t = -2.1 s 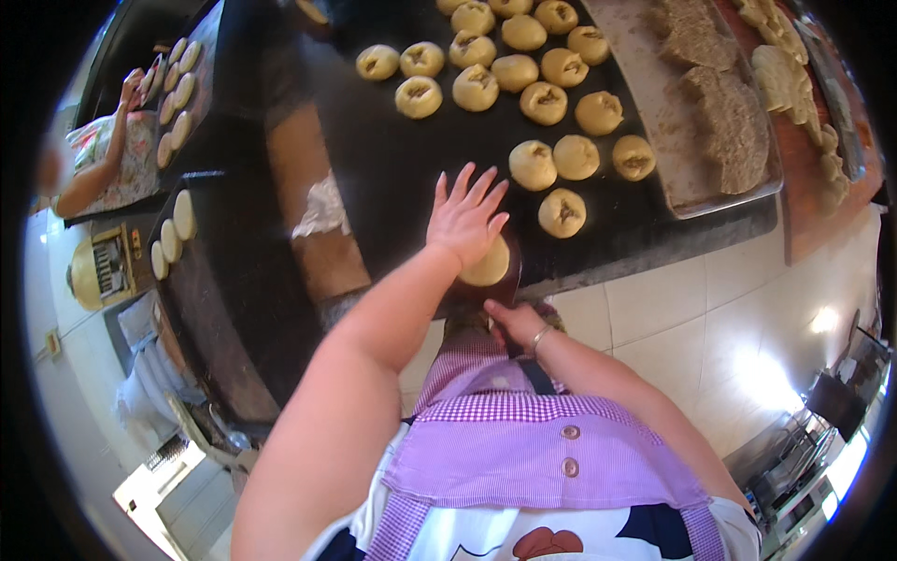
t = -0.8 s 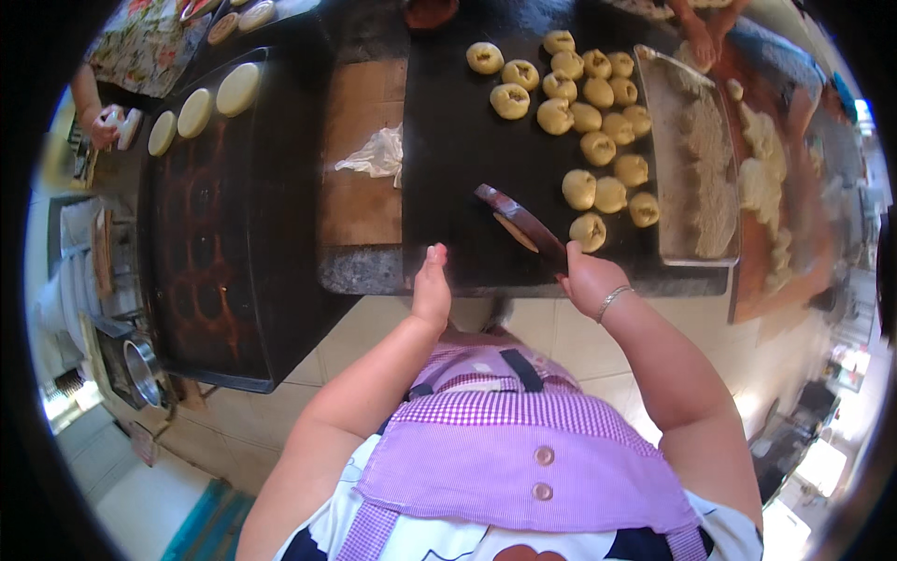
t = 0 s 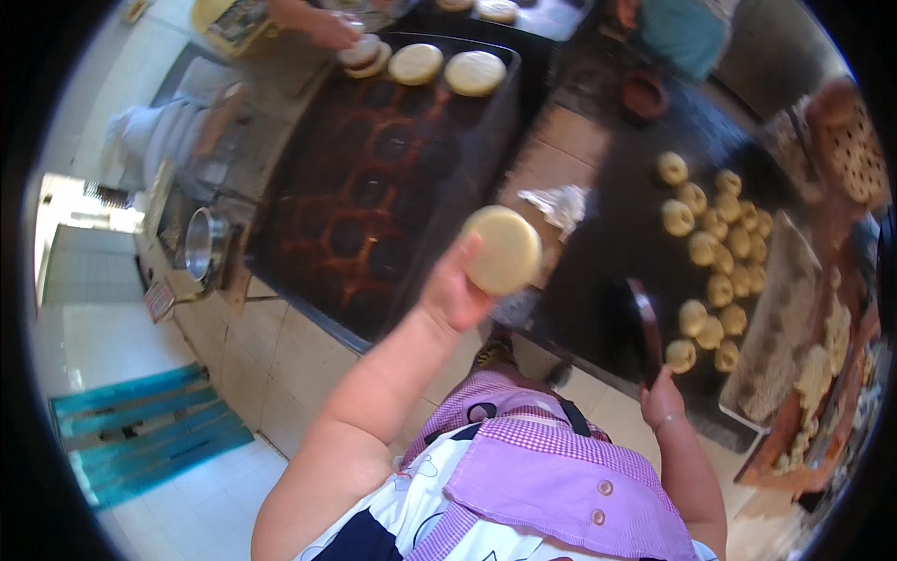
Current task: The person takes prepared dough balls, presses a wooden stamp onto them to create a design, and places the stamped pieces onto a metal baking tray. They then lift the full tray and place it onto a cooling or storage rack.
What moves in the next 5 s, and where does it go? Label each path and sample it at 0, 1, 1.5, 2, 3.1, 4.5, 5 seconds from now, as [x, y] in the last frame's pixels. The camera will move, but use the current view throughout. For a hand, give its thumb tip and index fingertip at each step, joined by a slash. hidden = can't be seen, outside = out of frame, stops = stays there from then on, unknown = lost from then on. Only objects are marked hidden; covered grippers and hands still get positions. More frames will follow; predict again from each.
dark wooden paddle mold: [643, 330] [633, 381] [631, 419] [603, 346] [583, 354] [598, 320] [601, 343]
filled yellow dough piece: [500, 250] [316, 127] stops
filled yellow dough piece: [692, 318] [692, 318] [658, 305] [628, 315] [624, 347] [616, 329] [624, 342]
left hand: [472, 232]/[491, 225] [626, 310]/[657, 281] [641, 315]/[665, 291] [621, 299]/[626, 298] [636, 330]/[652, 303] [592, 372]/[616, 345] [598, 357]/[622, 321]
right hand: [643, 385]/[662, 369] [604, 423]/[623, 423] [598, 457]/[615, 450] [595, 375]/[567, 391] [582, 362]/[559, 381] [582, 362]/[565, 377] [584, 368]/[572, 383]

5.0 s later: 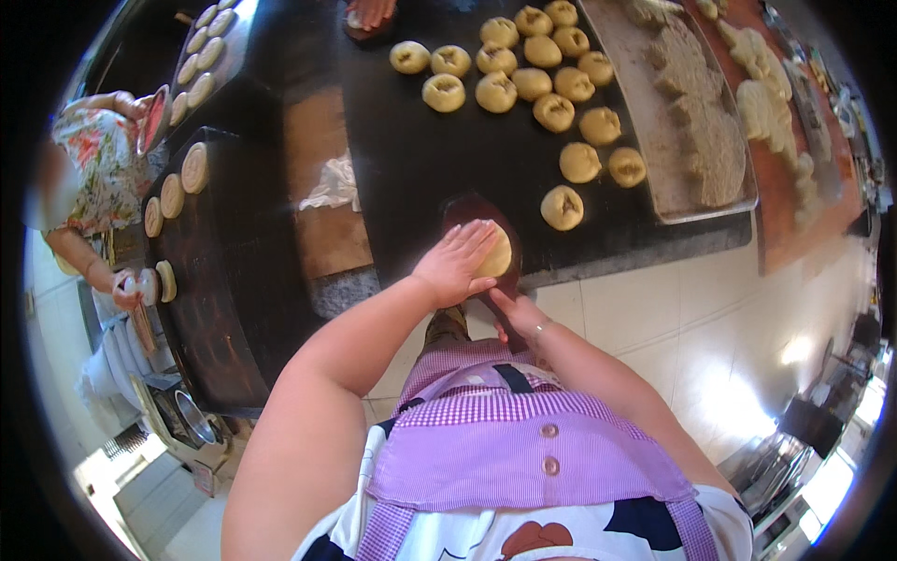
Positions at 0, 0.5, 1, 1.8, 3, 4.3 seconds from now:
dark wooden paddle mold: [493, 259] [494, 219] [490, 231] [521, 224] [574, 277] [482, 287]
filled yellow dough piece: [491, 251] [492, 227] [488, 261] [188, 333] [179, 339] [179, 339]
filled yellow dough piece: [562, 208] [562, 208] [562, 208] [562, 208] [458, 217] [476, 247]
left hand: [489, 278]/[487, 227] [411, 254]/[425, 249] [433, 239]/[483, 228] [178, 333]/[180, 335] [472, 227]/[464, 208] [514, 255]/[516, 214]
right hand: [490, 296]/[495, 315] [543, 272]/[559, 250] [558, 257]/[562, 243] [560, 281]/[567, 249] [569, 341]/[579, 327] [471, 296]/[476, 325]

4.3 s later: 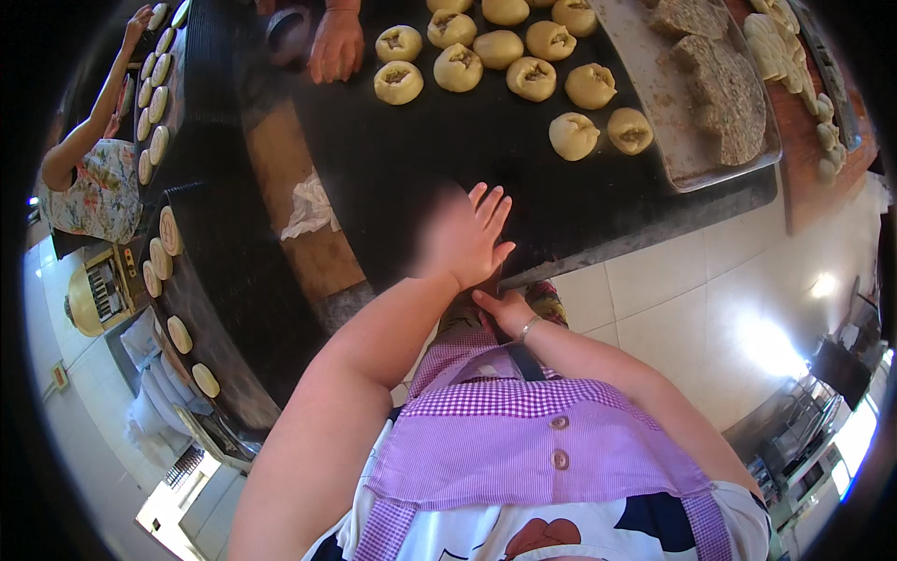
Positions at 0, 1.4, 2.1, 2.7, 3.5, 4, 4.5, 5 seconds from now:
dark wooden paddle mold: [484, 278] [480, 177] [477, 226] [511, 210] [555, 274] [517, 236] [521, 247] [520, 267]
filled yellow dough piece: [465, 245] [472, 199] [450, 267] [198, 317] [191, 325] stops
filled yellow dough piece: [398, 83] [398, 83] [398, 83] [398, 83] [403, 76] [422, 245] [500, 236] [512, 235]
left hand: [509, 245]/[504, 200] [382, 267]/[385, 244] [409, 252]/[444, 236] [192, 312]/[188, 307] [431, 91]/[390, 57] [443, 247]/[434, 232] [526, 236]/[537, 221] [546, 238]/[550, 199]
right hand: [473, 291]/[484, 317] [521, 274]/[545, 243] [547, 261]/[555, 237] [557, 267]/[569, 235] [550, 337]/[577, 321] [521, 281]/[522, 303] [507, 283]/[516, 306] [501, 285]/[510, 307]

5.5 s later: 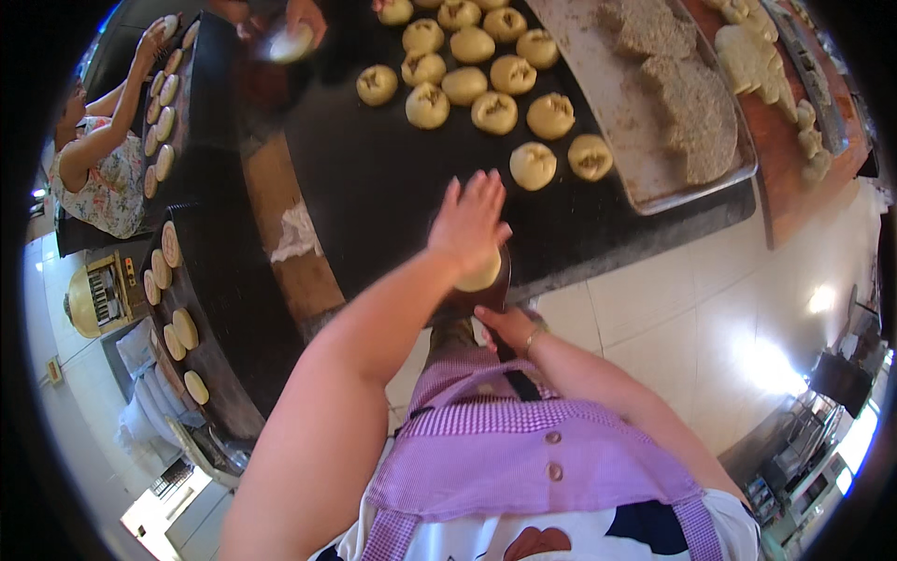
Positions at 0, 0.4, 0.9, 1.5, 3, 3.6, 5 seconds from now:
dark wooden paddle mold: [485, 285] [496, 291] [431, 211] [445, 262] [468, 255] [445, 259] [445, 259]
filled yellow dough piece: [479, 269] [474, 263] [434, 225] [462, 277] [218, 435] stops
filled yellow dough piece: [426, 105] [426, 105] [426, 105] [426, 105] [426, 105] [387, 141] [440, 250]
left hand: [514, 238]/[517, 200] [511, 283]/[514, 236] [397, 294]/[392, 271] [416, 257]/[466, 243] [351, 221]/[323, 185] [404, 149]/[377, 129] [463, 249]/[476, 235]
right hand: [477, 309]/[485, 327] [478, 310]/[489, 328] [495, 298]/[521, 265] [538, 289]/[544, 264] [503, 313]/[518, 309] unknown

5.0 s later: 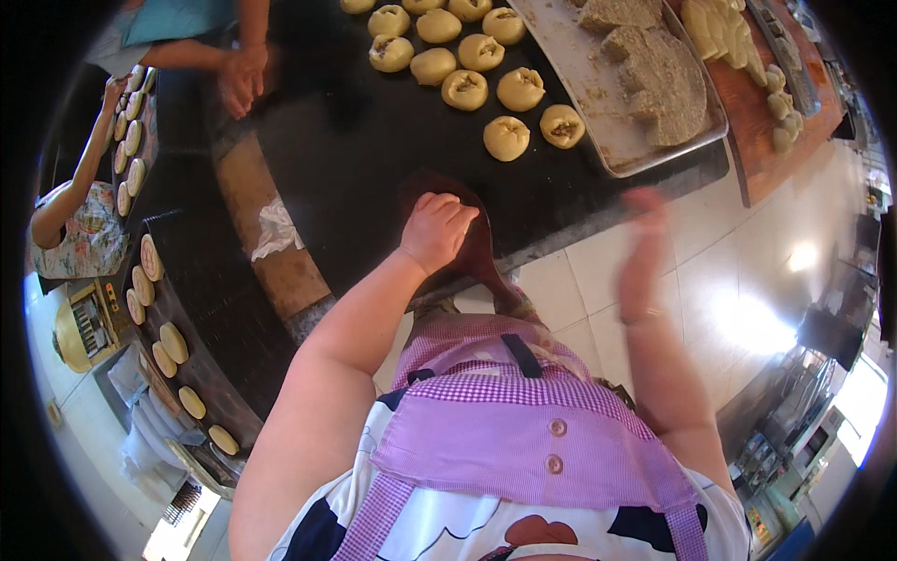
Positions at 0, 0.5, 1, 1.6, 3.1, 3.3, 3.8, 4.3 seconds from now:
dark wooden paddle mold: [465, 241] [470, 262] [467, 246] [467, 258] [443, 244] [385, 215] [343, 228] [415, 245]
filled yellow dough piece: [443, 227] [436, 217] [459, 229] [458, 223] [438, 238] [400, 198] [400, 209] [377, 296]
left hand: [463, 226]/[476, 211] [486, 234]/[486, 194] [462, 211]/[460, 171] [483, 221]/[486, 180] [462, 276]/[452, 226] [378, 288]/[355, 260] [392, 254]/[441, 243] [350, 282]/[373, 262]
right hand: [634, 235]/[629, 212] [458, 287]/[469, 303] [455, 288]/[472, 306] [454, 287]/[464, 305] [467, 289]/[478, 293] [477, 262]/[501, 224] [495, 243]/[503, 220] [526, 248]/[530, 212]

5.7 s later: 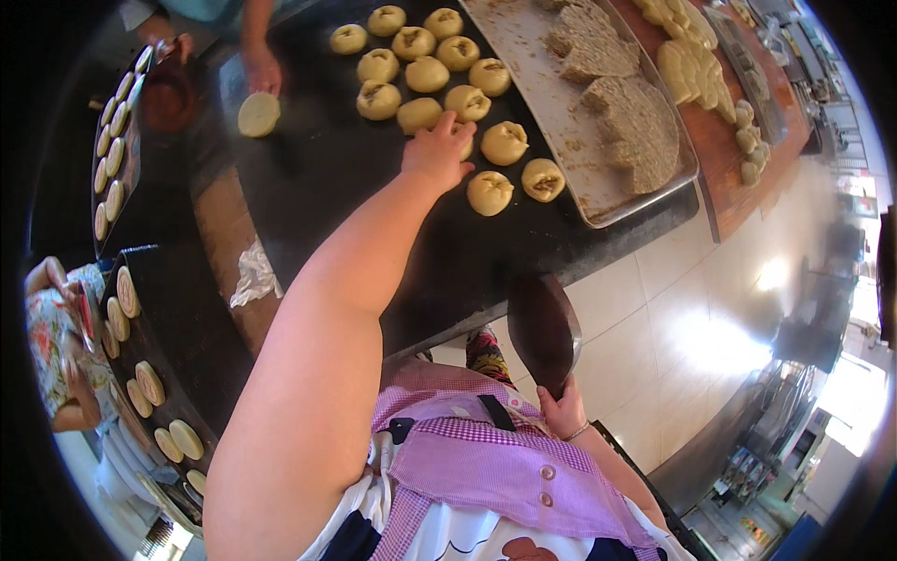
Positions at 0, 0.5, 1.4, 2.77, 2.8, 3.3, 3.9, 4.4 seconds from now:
dark wooden paddle mold: [542, 330] [478, 291] [450, 293] [434, 312] [436, 309] [440, 299] [424, 274] [424, 284]
filled yellow dough piece: [457, 142] [350, 292] [436, 286] [431, 292] [417, 282] [435, 295] [413, 285] [408, 293]
left hand: [464, 167]/[470, 128] [369, 309]/[351, 259] [440, 276]/[449, 267] [469, 298]/[476, 261] [468, 297]/[474, 259] [445, 305]/[439, 260] [449, 340]/[458, 291] [373, 329]/[348, 300]
right hand: [538, 388]/[552, 379] [495, 351]/[498, 348] [440, 325]/[442, 349] [433, 337]/[445, 359] [433, 336]/[445, 357] [437, 334]/[452, 352] [438, 326]/[443, 334] [456, 328]/[474, 319]

